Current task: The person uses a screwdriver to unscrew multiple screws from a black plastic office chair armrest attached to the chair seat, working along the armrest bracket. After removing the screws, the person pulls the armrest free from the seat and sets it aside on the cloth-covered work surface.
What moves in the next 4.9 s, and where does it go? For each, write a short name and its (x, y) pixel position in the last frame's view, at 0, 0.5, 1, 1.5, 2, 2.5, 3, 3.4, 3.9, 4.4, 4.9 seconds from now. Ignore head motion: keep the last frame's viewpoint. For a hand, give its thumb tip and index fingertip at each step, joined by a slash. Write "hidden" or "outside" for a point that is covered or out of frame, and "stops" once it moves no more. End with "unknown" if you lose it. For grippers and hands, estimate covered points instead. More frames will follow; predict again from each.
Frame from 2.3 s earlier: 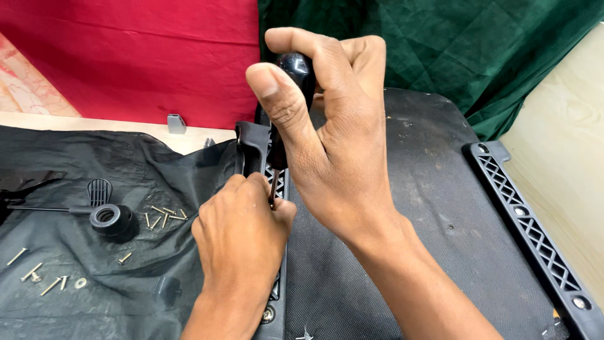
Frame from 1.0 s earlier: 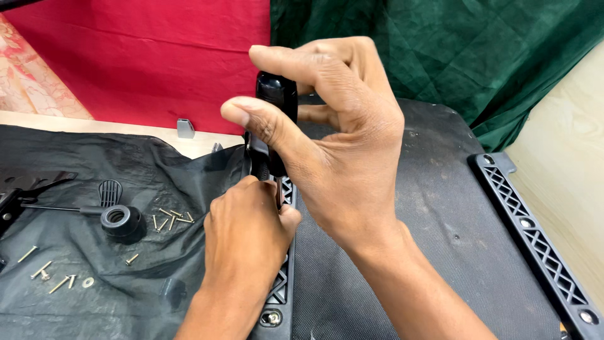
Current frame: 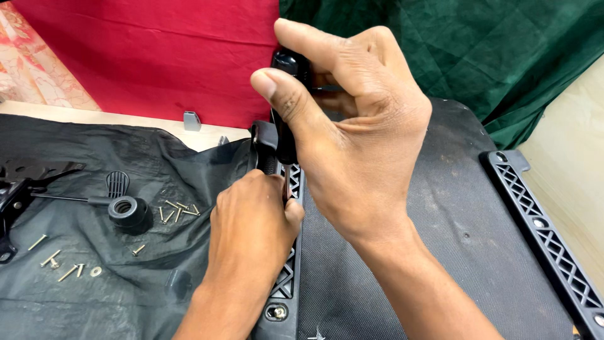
black-handled screwdriver: (287, 132) (287, 135) (283, 138) (305, 125) (283, 129) (294, 133) (301, 132) (291, 135) (289, 141) (298, 146) (288, 118)
left hand: (292, 203)/(280, 201) (289, 195)/(278, 198) (289, 198)/(279, 201) (287, 193)/(275, 202) (294, 188)/(277, 201) (293, 205)/(276, 199) (289, 206)/(276, 199) (286, 202)/(275, 196) (293, 210)/(277, 192) (302, 225)/(257, 187) (314, 219)/(296, 234)
right hand: (257, 78)/(282, 36) (242, 84)/(277, 59) (262, 89)/(271, 55) (257, 93)/(293, 50) (239, 103)/(257, 65) (286, 67)/(291, 26) (279, 78)/(314, 28) (260, 89)/(274, 38) (270, 88)/(274, 45) (302, 62)/(289, 70) (265, 38)/(261, 64)

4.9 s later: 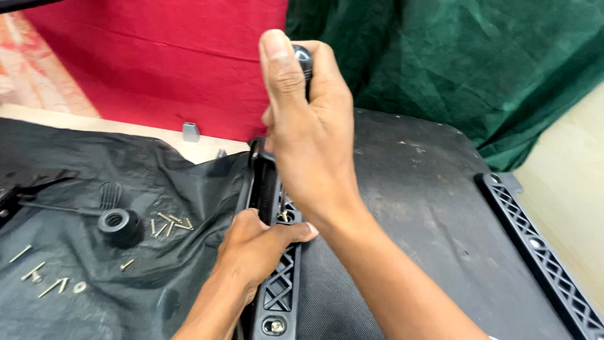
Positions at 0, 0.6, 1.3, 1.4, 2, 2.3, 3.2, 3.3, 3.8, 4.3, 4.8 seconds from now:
black-handled screwdriver: (292, 127) (275, 129) (274, 145) (265, 147) (271, 144) (283, 135) (330, 197) (324, 201) (322, 208) (310, 165) (308, 229)
brass-coloured screw: (284, 216) (282, 221) (279, 228) (280, 230) (282, 226) (280, 227) (217, 207) (214, 206) (200, 202) (196, 224) (196, 229)
left hand: (311, 230)/(292, 244) (303, 221)/(284, 216) (299, 218)/(287, 235) (300, 216)/(288, 236) (300, 212)/(251, 212) (298, 211)/(252, 209) (296, 208)/(274, 216) (299, 199)/(276, 209) (203, 209)/(202, 205) (190, 222)/(189, 222) (259, 261)/(260, 257)
right hand: (275, 50)/(268, 75) (225, 118)/(254, 117) (250, 115)/(262, 57) (225, 125)/(249, 55) (226, 114)/(248, 37) (261, 93)/(278, 22) (292, 151)/(308, 159) (284, 160)/(305, 161) (297, 156)/(306, 153) (290, 106)/(307, 76) (304, 179)/(337, 117)

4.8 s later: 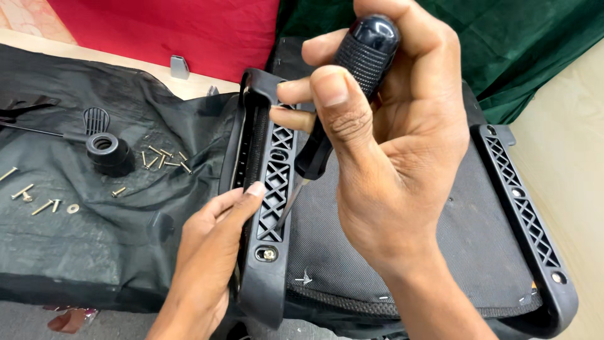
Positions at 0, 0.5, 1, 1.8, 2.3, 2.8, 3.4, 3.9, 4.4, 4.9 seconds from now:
black-handled screwdriver: (326, 132) (323, 199) (323, 235) (373, 264) (361, 294) (312, 339) outside (276, 335) (291, 313) (284, 307)
brass-coloured screw: (269, 255) (269, 255) (272, 251) (284, 256) (279, 255) (275, 267) (265, 280) (265, 266) (271, 266) (277, 264)
left hand: (261, 189)/(259, 191) (299, 209)/(283, 220) (291, 200)/(290, 218) (304, 291)/(261, 259) (302, 280)/(251, 249) (299, 279)/(244, 238) (293, 280)/(236, 231) (284, 258)/(241, 229) (303, 264)/(240, 228) (303, 270)/(246, 225)
right hand: (331, 70)/(367, 11) (320, 163)/(357, 77) (302, 211)/(316, 117) (380, 210)/(368, 190) (372, 214)/(390, 235) (347, 221)/(331, 293) unknown

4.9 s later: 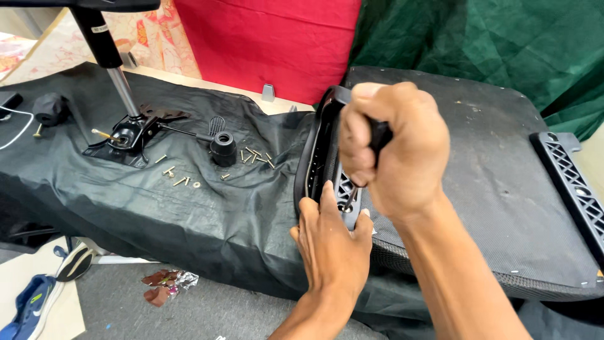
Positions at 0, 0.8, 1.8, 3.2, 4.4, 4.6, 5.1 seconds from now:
black-handled screwdriver: (370, 154) (390, 150) (380, 146) (381, 151) (374, 152) (378, 155) (377, 159)
right hand: (380, 87)/(375, 140) (362, 112)/(429, 58) (363, 116)/(403, 63) (383, 80)/(382, 137) (385, 69)/(370, 129) (408, 62)/(383, 114) (384, 71)/(399, 143)

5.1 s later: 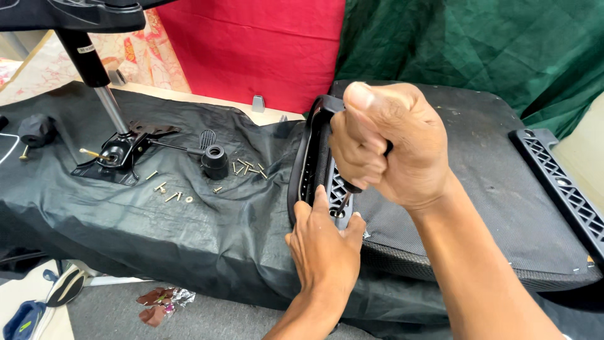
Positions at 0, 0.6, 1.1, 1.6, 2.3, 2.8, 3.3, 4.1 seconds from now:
black-handled screwdriver: (366, 165) (362, 153) (364, 162) (351, 172) (346, 155) (378, 148) (358, 157) (359, 149)
left hand: (358, 217)/(315, 184) (352, 210)/(317, 182) (357, 215)/(315, 182) (359, 217)/(316, 182) (358, 218)/(325, 197) (357, 217)/(314, 184) stops
right hand: (367, 79)/(387, 148) (342, 87)/(349, 123) (390, 51)/(387, 138) (343, 94)/(375, 157) (328, 86)/(327, 120) (395, 69)/(384, 79) (374, 66)/(359, 128) (361, 82)/(355, 109)

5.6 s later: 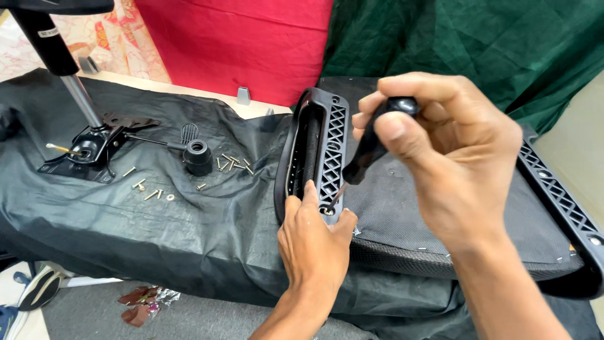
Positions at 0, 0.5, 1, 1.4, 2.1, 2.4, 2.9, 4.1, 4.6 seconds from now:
black-handled screwdriver: (368, 153) (368, 157) (356, 153) (379, 162) (370, 155) (347, 165) (376, 154) (354, 149) (348, 142)
brass-coloured screw: (328, 211) (328, 213) (322, 214) (325, 216) (324, 218) (323, 222) (326, 213) stops
left hand: (348, 212)/(305, 178) (348, 213)/(306, 178) (346, 213)/(304, 178) (345, 210)/(304, 181) (344, 214)/(303, 180) (346, 214)/(305, 181) (347, 212)/(305, 180) (346, 197)/(311, 177) (349, 211)/(314, 184)
right hand: (374, 119)/(386, 86) (367, 125)/(389, 74) (328, 125)/(370, 79) (392, 141)/(404, 76) (355, 122)/(389, 72) (352, 148)/(346, 92) (382, 115)/(401, 105) (372, 56)/(351, 107) (357, 38)/(342, 89)

